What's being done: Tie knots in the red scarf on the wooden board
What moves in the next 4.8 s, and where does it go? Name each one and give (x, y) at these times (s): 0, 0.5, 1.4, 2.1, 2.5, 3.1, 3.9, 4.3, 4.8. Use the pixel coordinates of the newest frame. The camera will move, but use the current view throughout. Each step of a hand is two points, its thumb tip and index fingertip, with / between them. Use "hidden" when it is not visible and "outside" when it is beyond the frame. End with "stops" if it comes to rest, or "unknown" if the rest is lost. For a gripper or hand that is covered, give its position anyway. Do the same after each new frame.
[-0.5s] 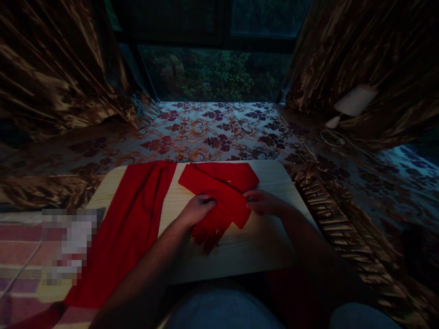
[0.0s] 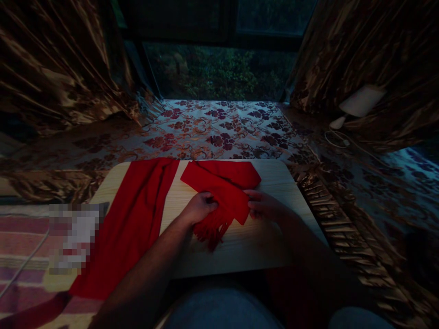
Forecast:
red fringed scarf: (225, 195) (226, 195) (225, 199) (226, 198) (227, 199) (229, 198) (235, 192) (234, 189) (236, 194)
left hand: (219, 205)/(222, 200) (217, 202)/(219, 202) (220, 203)/(220, 209) (218, 199)/(215, 207) (218, 200)/(215, 208) (232, 210)/(235, 189) (250, 216)/(250, 197) (247, 206)/(248, 187) (230, 197)/(227, 180)
right hand: (247, 205)/(238, 195) (243, 204)/(238, 202) (249, 215)/(248, 216) (252, 208)/(249, 210) (252, 214)/(247, 214) (249, 172)/(252, 174) (253, 161)/(253, 160) (249, 164)/(254, 154) (246, 176)/(248, 165)

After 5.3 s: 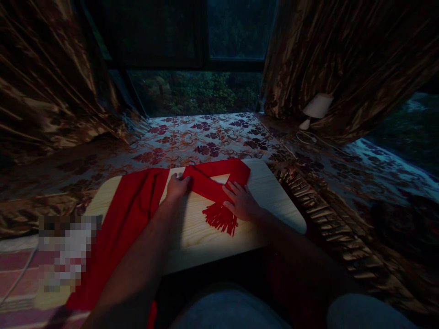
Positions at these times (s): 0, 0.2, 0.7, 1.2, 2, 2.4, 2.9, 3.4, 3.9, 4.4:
red fringed scarf: (218, 192) (218, 193) (221, 194) (221, 191) (226, 158) (224, 157) (226, 152) stops
left hand: (191, 177)/(180, 174) (195, 175)/(191, 178) (196, 179)/(195, 179) (200, 171)/(198, 169) (210, 145)/(207, 145) (213, 148)/(211, 147) (214, 141)/(212, 142) (221, 163)/(224, 156) (217, 156)/(216, 151) (209, 190)/(208, 179)
right hand: (225, 203)/(223, 187) (225, 203)/(223, 189) (235, 186)/(234, 177) (244, 170)/(245, 170) (245, 143)/(244, 142) (239, 147)/(239, 146) (242, 142)/(245, 139) (231, 158)/(228, 154) (235, 151)/(234, 150) (218, 189)/(220, 177)

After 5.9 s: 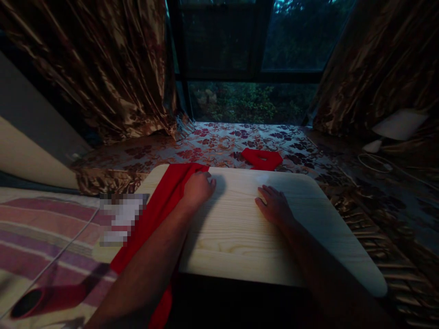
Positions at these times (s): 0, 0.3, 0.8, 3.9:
long red scarf: (161, 210) (177, 216) (178, 215) (258, 206)
left hand: (213, 181)/(210, 180) (198, 181)/(188, 179) (188, 179)/(187, 182) (220, 224)/(225, 211)
right hand: (258, 199)/(258, 189) (258, 199)/(258, 189) (259, 200)/(258, 190) (326, 190)/(350, 184)

